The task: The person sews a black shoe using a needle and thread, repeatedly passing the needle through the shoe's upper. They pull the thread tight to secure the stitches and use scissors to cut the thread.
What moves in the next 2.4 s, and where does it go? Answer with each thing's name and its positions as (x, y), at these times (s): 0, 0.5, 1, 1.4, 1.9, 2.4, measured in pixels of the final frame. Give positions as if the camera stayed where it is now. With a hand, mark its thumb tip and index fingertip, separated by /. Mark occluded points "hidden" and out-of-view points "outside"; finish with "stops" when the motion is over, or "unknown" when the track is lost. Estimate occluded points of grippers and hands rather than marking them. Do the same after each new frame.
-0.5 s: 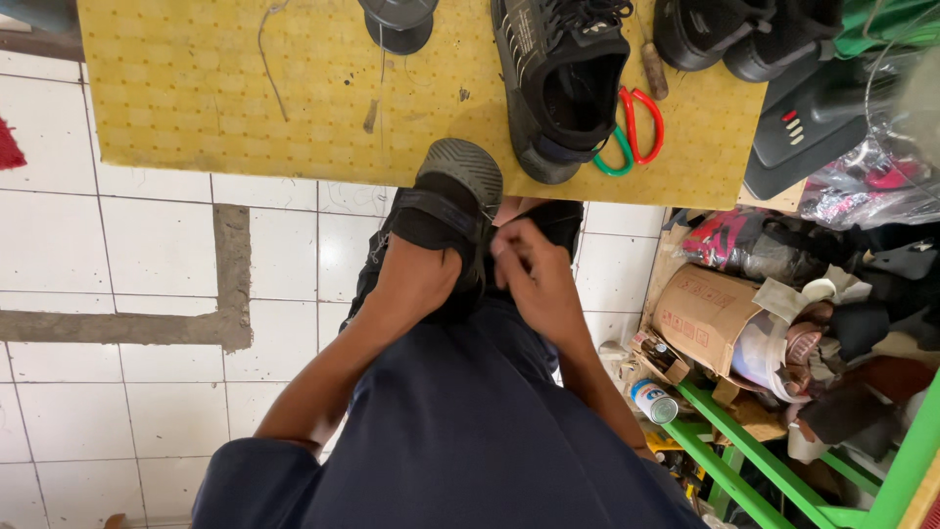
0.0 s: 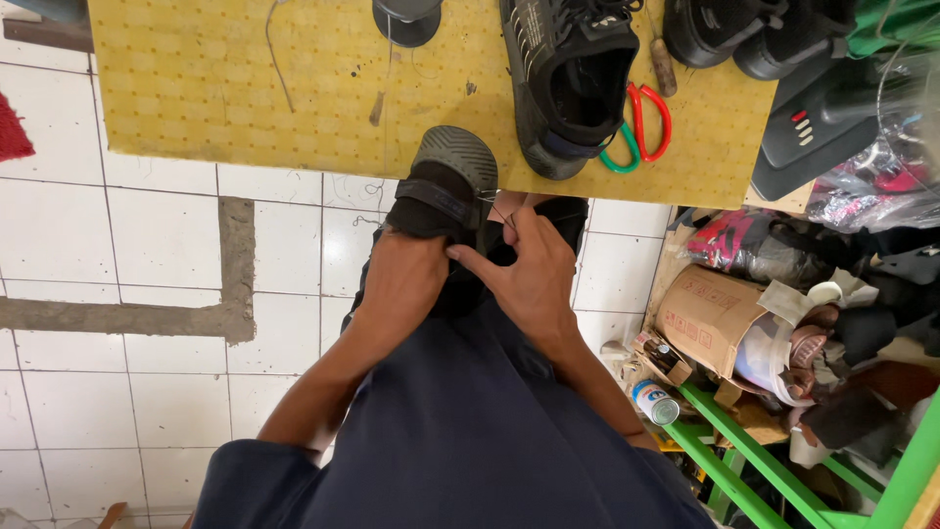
needle with thread: (496, 207) (437, 265) hidden hidden hidden hidden
left hand: (443, 237)/(440, 253) (425, 295)/(425, 309) (432, 225)/(448, 212) (433, 226)/(437, 247) (427, 226)/(434, 242) (419, 207)/(424, 205)
right hand: (450, 248)/(507, 243) (467, 232)/(502, 248) (460, 242)/(487, 258) (466, 243)/(492, 258) (459, 245)/(486, 257) (553, 204)/(541, 178)

